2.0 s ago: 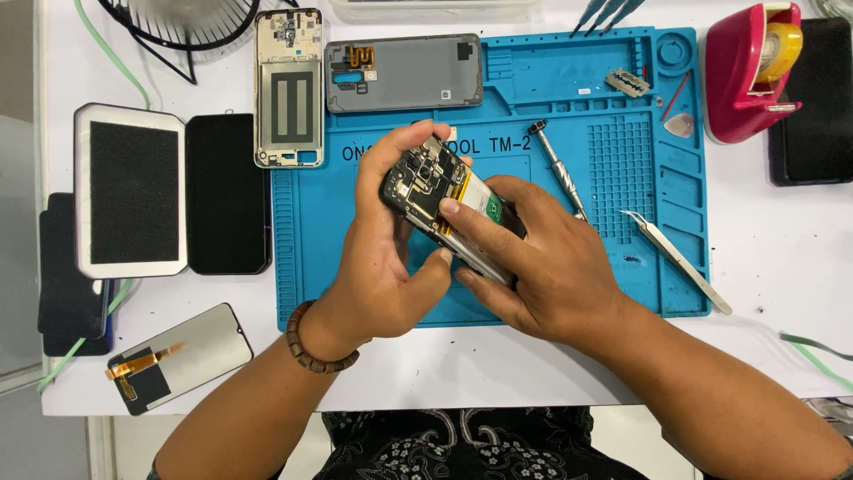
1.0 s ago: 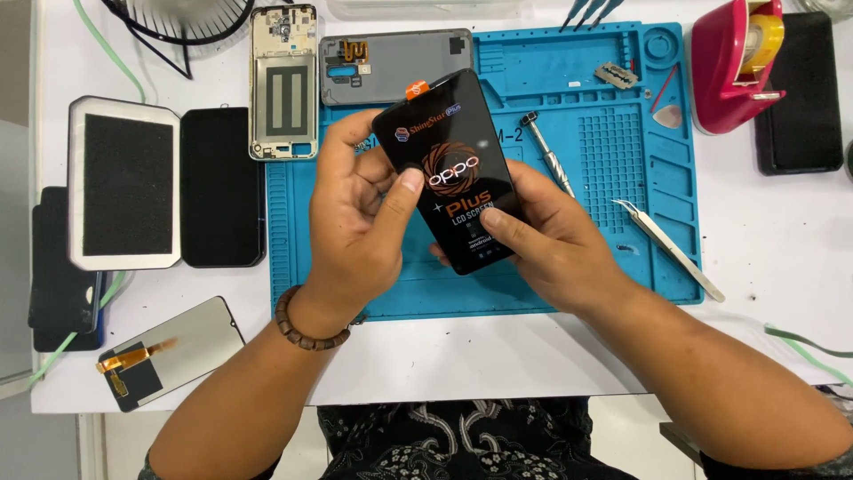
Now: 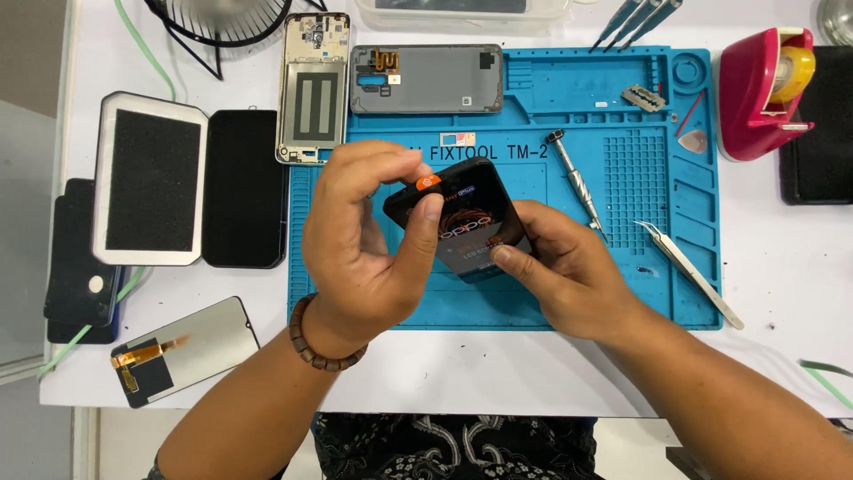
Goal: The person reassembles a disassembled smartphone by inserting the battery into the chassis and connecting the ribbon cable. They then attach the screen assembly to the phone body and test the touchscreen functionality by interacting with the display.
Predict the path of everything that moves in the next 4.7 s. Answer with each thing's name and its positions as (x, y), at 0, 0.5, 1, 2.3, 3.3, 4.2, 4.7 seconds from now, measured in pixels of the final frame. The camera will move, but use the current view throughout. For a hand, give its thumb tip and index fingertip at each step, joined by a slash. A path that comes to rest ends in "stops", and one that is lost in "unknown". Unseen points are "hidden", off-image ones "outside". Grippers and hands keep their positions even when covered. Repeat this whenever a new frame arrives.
smartphone with printed screen film and open back: (461, 220) (469, 219) (510, 176) (464, 209) (472, 204) (501, 188) (491, 189)
loose LCD panel with orange ribbon cable: (184, 352) (184, 352) (184, 352) (191, 351) (196, 338) stops
left hand: (428, 194)/(415, 166) (434, 203)/(438, 196) (436, 194)/(416, 147) (207, 383)/(186, 308) (208, 368)/(186, 297) (450, 202)/(436, 132) (475, 205)/(467, 165)
right hand: (499, 254)/(477, 215) (501, 252)/(481, 213) (529, 221)/(515, 170) (495, 239)/(481, 195) (503, 234)/(488, 190) (513, 234)/(510, 193) (518, 221)/(505, 192)

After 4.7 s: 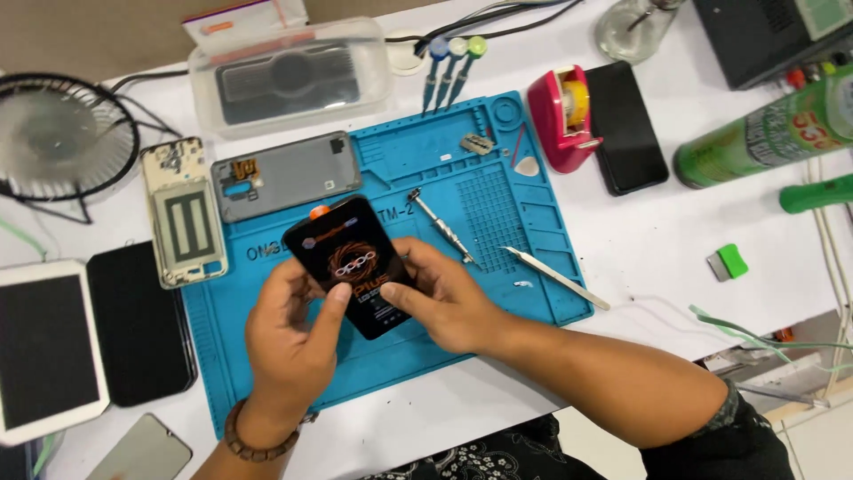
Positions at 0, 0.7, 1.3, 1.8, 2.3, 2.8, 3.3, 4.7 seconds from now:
smartphone with printed screen film and open back: (353, 267) (362, 280) (353, 280) (363, 264) (345, 285) (335, 295) (333, 303) (348, 318)
left hand: (339, 288)/(328, 251) (347, 294)/(334, 263) (329, 275)/(334, 256) (348, 312)/(323, 237) (342, 327)/(309, 223) (340, 347)/(313, 247) (339, 363)/(318, 247) (352, 392)/(336, 255)
right hand: (384, 287)/(369, 263) (380, 292)/(374, 279) (375, 313)/(360, 274) (397, 278)/(400, 251) (393, 298)/(389, 296) (387, 310)/(385, 304) (380, 361)/(365, 285) (367, 381)/(352, 295)

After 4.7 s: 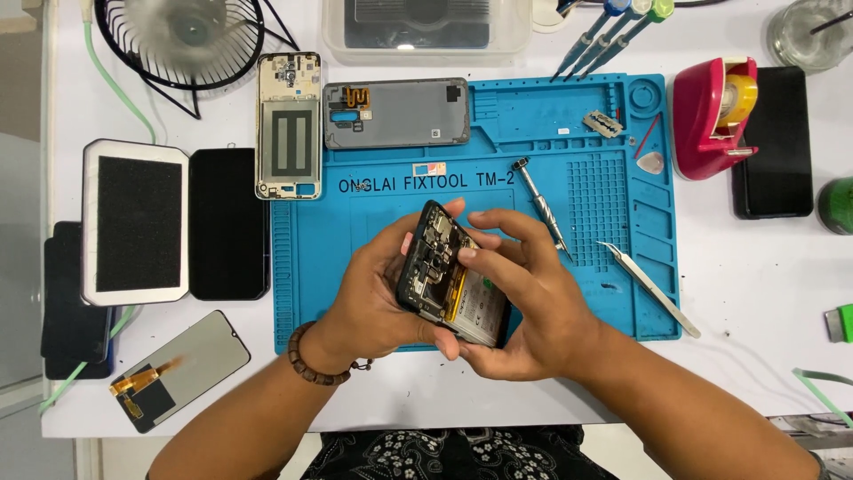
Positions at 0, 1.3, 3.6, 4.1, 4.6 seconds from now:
smartphone with printed screen film and open back: (456, 276) (442, 259) (443, 245) stops
left hand: (453, 352)/(459, 207) (444, 330)/(430, 199) unknown
right hand: (452, 344)/(465, 254) (459, 329)/(475, 236) (473, 260)/(451, 252) stops

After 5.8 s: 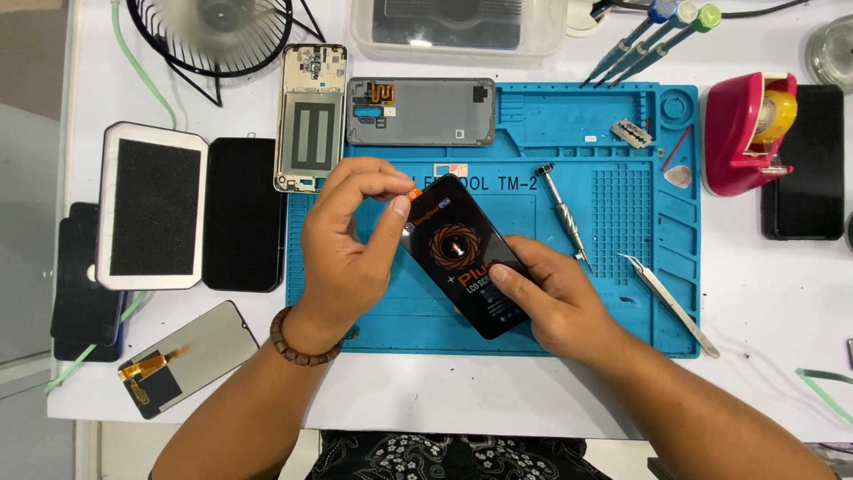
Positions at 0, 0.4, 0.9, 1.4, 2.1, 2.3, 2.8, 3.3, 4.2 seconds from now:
left hand: (401, 195)/(414, 186) (405, 196)/(413, 193) (406, 199)/(411, 201) (409, 199)/(404, 180) (412, 200)/(391, 169) (402, 196)/(388, 166) (415, 203)/(395, 160) (415, 208)/(397, 159) (402, 206)/(403, 188)

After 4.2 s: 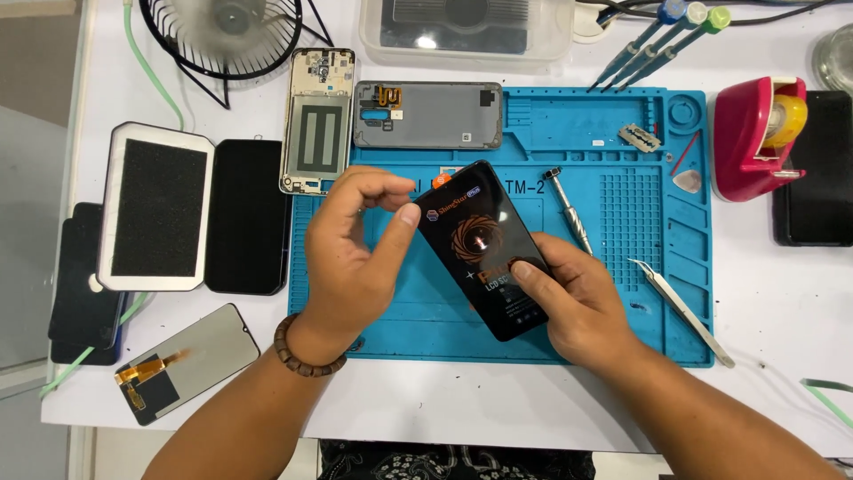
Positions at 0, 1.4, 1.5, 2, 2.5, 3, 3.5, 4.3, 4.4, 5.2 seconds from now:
smartphone with printed screen film and open back: (485, 251) (473, 268) (473, 268) (496, 235) (492, 232) stops
left hand: (410, 204)/(411, 187) (415, 205)/(410, 184) (405, 200)/(405, 178) (438, 225)/(462, 201) (455, 234)/(473, 235) (446, 231)/(467, 227) (456, 239)/(476, 219) (462, 248)/(482, 217) (463, 250)/(483, 217) (470, 254)/(484, 210)
right hand: (513, 267)/(486, 252) (506, 279)/(480, 261) (506, 278)/(481, 259) (535, 266)/(486, 237) (535, 266)/(481, 236) (528, 267)/(474, 235) (530, 267)/(487, 228) (530, 268)/(489, 223) (529, 269)/(488, 226) (531, 277)/(485, 234)

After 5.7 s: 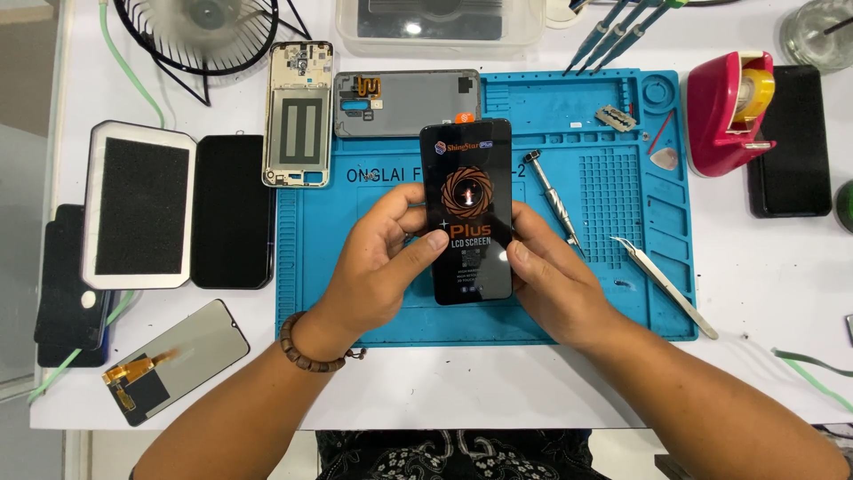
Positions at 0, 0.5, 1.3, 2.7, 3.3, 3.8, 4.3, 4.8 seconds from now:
left hand: (449, 236)/(464, 191) (450, 238)/(464, 190) (451, 240)/(463, 192) (421, 223)/(435, 166) (420, 220)/(442, 160) (426, 227)/(444, 166) stops
right hand: (511, 251)/(467, 212) (511, 248)/(467, 211) (512, 250)/(468, 215) (523, 234)/(493, 185) stops

